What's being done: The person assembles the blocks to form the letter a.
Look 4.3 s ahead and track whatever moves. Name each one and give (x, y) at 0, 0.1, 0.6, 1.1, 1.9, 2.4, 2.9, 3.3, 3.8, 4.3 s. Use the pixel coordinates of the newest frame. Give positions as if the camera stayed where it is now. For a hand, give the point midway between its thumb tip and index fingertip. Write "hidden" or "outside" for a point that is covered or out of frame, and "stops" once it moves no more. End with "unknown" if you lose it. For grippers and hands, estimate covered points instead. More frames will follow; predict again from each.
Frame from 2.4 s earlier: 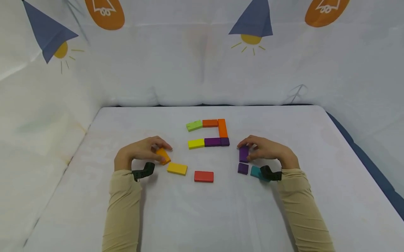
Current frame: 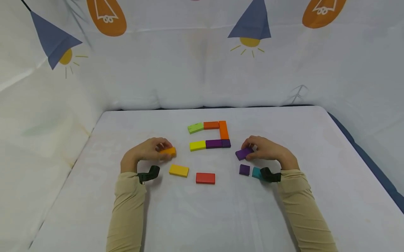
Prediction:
light orange rectangular block: (167, 152) (167, 151) (168, 151) (170, 150) (171, 148) (174, 148) (177, 150) (179, 152) stops
long purple block: (244, 153) (244, 152) (244, 153) (244, 153) (241, 153) (239, 153) (238, 154) stops
left hand: (170, 154) (170, 153) (171, 152) (172, 150) (174, 146) (178, 147) (182, 149) (183, 151) stops
right hand: (247, 154) (247, 154) (246, 154) (245, 154) (241, 154) (238, 153) stops

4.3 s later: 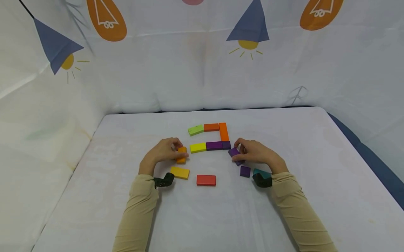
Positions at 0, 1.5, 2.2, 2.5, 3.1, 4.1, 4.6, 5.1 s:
long purple block: (236, 157) (234, 157) (233, 156) (232, 156) (230, 156) stops

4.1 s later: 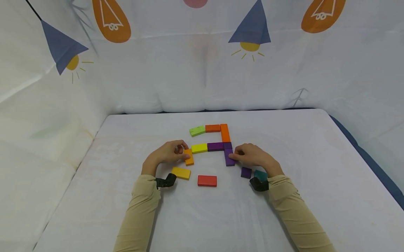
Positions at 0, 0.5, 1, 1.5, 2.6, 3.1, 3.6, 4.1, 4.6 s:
left hand: (188, 155) (188, 155) (188, 155) (189, 154) (177, 170) (176, 172) (176, 174) (177, 175) (181, 176)
right hand: (235, 161) (235, 161) (235, 160) (235, 160) (227, 158) (216, 169) (208, 180) stops

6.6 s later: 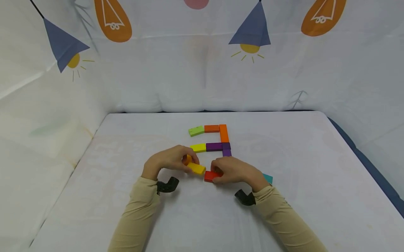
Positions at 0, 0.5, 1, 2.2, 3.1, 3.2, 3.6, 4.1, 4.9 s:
left hand: (195, 171) (194, 174) (194, 175) (200, 178) stops

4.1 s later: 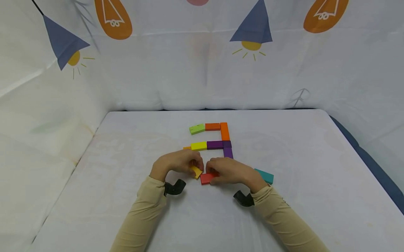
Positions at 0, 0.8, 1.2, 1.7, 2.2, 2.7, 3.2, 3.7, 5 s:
small dark purple square block: hidden hidden hidden hidden (245, 172) (245, 172) (244, 171) (243, 171) (234, 172)
left hand: (198, 176) (198, 175) (199, 174) (203, 175) (208, 179) stops
right hand: (210, 181) (209, 182) (210, 180) (218, 169) (231, 164) (240, 166) (242, 170) (244, 170) (236, 171)

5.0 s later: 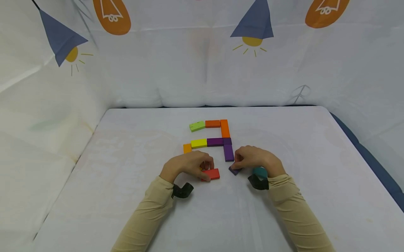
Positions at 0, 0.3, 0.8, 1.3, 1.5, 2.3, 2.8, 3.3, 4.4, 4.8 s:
left hand: (211, 177) (211, 177) (212, 177) (212, 176) (212, 176) (215, 174) (215, 172) (195, 165) stops
right hand: (236, 168) (236, 169) (234, 168) (234, 168) (234, 167) (234, 167) (234, 167) (233, 160) (233, 155) (234, 155)

